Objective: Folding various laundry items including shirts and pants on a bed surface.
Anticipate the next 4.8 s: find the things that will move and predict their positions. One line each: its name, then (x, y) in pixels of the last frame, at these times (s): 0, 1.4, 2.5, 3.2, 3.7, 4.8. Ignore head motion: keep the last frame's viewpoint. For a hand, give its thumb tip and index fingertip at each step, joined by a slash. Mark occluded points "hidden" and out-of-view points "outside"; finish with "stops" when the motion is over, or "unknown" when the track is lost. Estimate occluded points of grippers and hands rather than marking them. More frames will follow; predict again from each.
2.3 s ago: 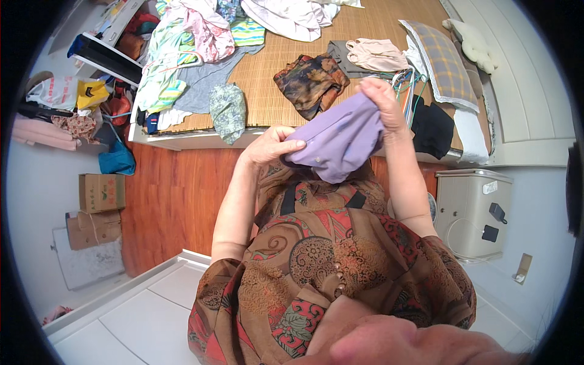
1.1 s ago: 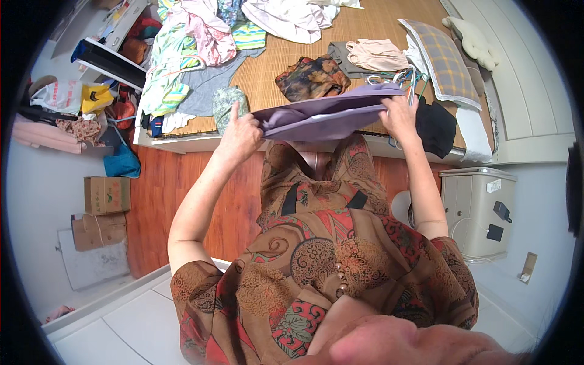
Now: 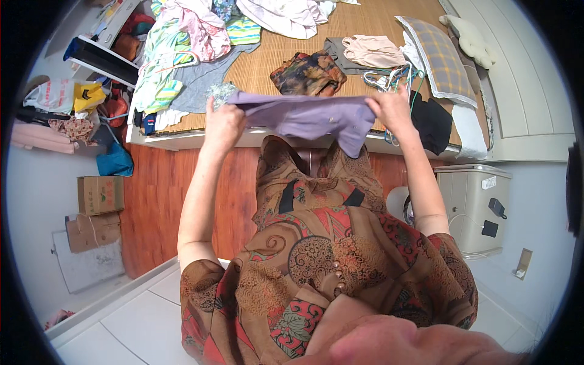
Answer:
purple patterned underwear: (308, 116) (323, 125) (307, 128) (315, 140) (327, 179) (318, 126)
left hand: (243, 119)/(239, 120) (296, 112)/(297, 123) (303, 140)/(304, 131) (288, 133)/(296, 128) (295, 173)/(308, 165) (287, 107)/(303, 110)
right hand: (369, 102)/(375, 103) (346, 94)/(349, 104) (332, 128)/(318, 124) (339, 136)/(338, 132) (307, 157)/(296, 161) (340, 105)/(327, 103)

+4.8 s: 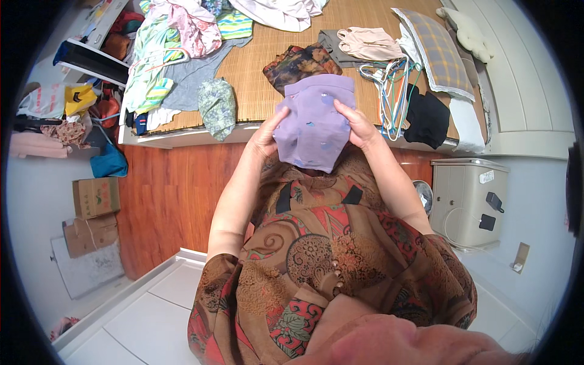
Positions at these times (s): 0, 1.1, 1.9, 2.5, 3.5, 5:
purple patterned underwear: (315, 123) (310, 121) (309, 131) (310, 135) (312, 120) (298, 128)
left hand: (282, 105)/(299, 107) (285, 104)/(293, 104) (297, 111)/(296, 95) (297, 111)/(292, 92) (299, 108)/(297, 103) (286, 118)/(282, 113)
right hand: (337, 102)/(324, 99) (315, 139)/(326, 91) (323, 132)/(316, 121) (327, 136)/(314, 124) (322, 126)/(314, 112) (309, 129)/(306, 121)

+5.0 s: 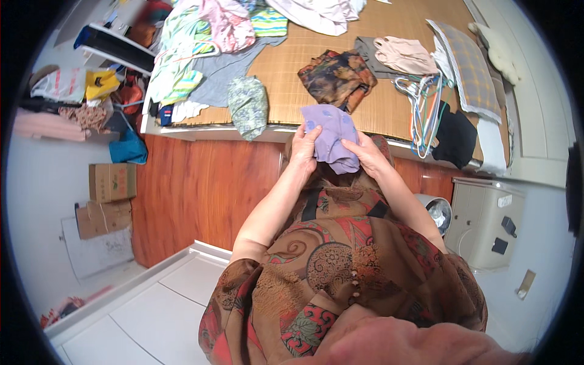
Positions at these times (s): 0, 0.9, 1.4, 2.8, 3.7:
purple patterned underwear: (331, 137) (314, 135) (319, 133) (311, 123) (281, 80)
left hand: (320, 126)/(315, 119) (311, 127)/(306, 119) (321, 127)/(316, 119) (295, 108)/(291, 103) (297, 93)/(285, 78)
right hand: (343, 140)/(340, 130) (332, 141)/(331, 132) (341, 143)/(338, 129) (314, 120)/(318, 109) (321, 102)/(319, 88)

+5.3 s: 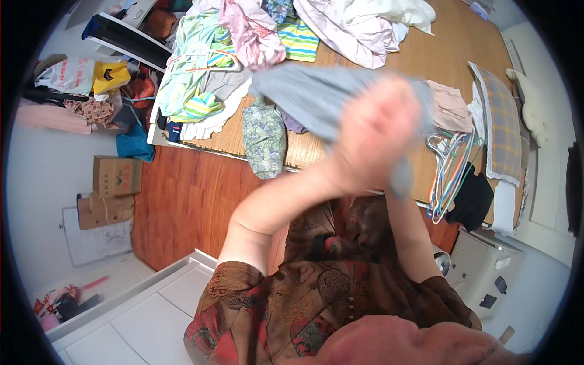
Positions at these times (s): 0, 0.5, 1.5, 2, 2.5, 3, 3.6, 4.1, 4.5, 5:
gray T-shirt: (324, 99) (387, 180) (353, 190) (447, 208) (424, 224) (446, 272) (428, 277) (394, 244) (395, 226) (405, 214)
purple clothes hanger: hidden hidden hidden hidden outside hidden outside outside outside (487, 292)
left hand: (415, 114)/(400, 118) (396, 238)/(397, 238) (379, 228)/(384, 211) (440, 217)/(432, 173) (378, 192)/(385, 175) (371, 208)/(411, 159) (409, 228)/(432, 213) (364, 219)/(369, 208) (335, 209)/(345, 199) (363, 178)/(370, 175)
right hand: (346, 116)/(363, 100) (387, 163)/(392, 145) (400, 219)/(390, 205) (499, 270)/(495, 260) (355, 246)/(364, 223) (401, 226)/(397, 216) (447, 257)/(455, 252) (420, 226)/(415, 223) (442, 206)/(430, 207) (483, 208)/(468, 209)

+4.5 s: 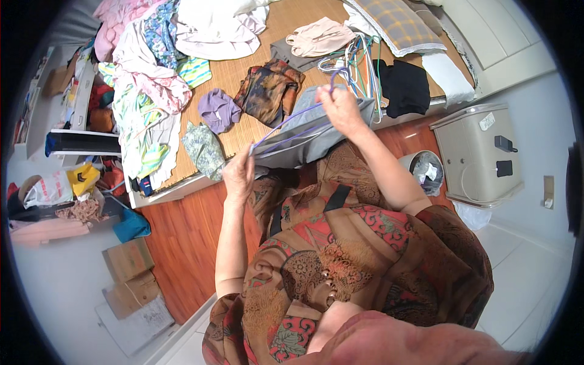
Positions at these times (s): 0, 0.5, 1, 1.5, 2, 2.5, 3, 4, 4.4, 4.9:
gray T-shirt: (310, 137) (314, 125) (314, 120) (308, 120) (298, 132) (271, 129) (271, 140) (273, 109) (278, 92) (278, 89)
purple clothes hanger: (315, 109) (339, 73) (364, 56) (349, 53) (354, 59) stops
left hand: (251, 154)/(251, 142) (256, 120)/(264, 116) (253, 130)/(262, 128) (253, 129)/(264, 133) (235, 134)/(243, 130) (190, 152)/(198, 145) (264, 150)/(246, 125) (236, 77)/(235, 73) (232, 60)/(244, 63) (226, 58)/(239, 51)
right hand: (321, 89)/(320, 101) (374, 67)/(365, 80) (369, 46)/(369, 54) (336, 75)/(335, 66) (314, 106)/(313, 102) (327, 58)/(325, 56) (269, 97)/(267, 91) (315, 91)/(307, 82) (315, 72)/(316, 70) (336, 81)/(325, 67)

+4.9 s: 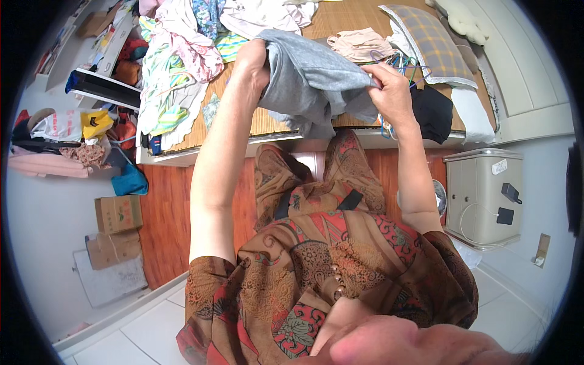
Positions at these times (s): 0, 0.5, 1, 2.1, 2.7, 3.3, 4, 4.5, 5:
gray T-shirt: (312, 80) (303, 86) (301, 84) (316, 100) (315, 133) (310, 117) (298, 143) (310, 159) (304, 170)
left hand: (271, 38)/(285, 35) (265, 41)/(271, 34) (256, 40)/(260, 31) (252, 92)/(257, 92) (305, 172)/(303, 140) (281, 142)/(287, 135) (270, 157)/(282, 143) (285, 190)/(300, 184) (275, 195)/(288, 190)
right hand: (368, 87)/(361, 72) (337, 111)/(337, 109) (327, 107)/(329, 95) (356, 65)/(362, 70) (326, 83)/(337, 93) (331, 71)/(336, 83) (324, 117)/(329, 115) (334, 129)/(324, 124) (303, 160)/(290, 150)

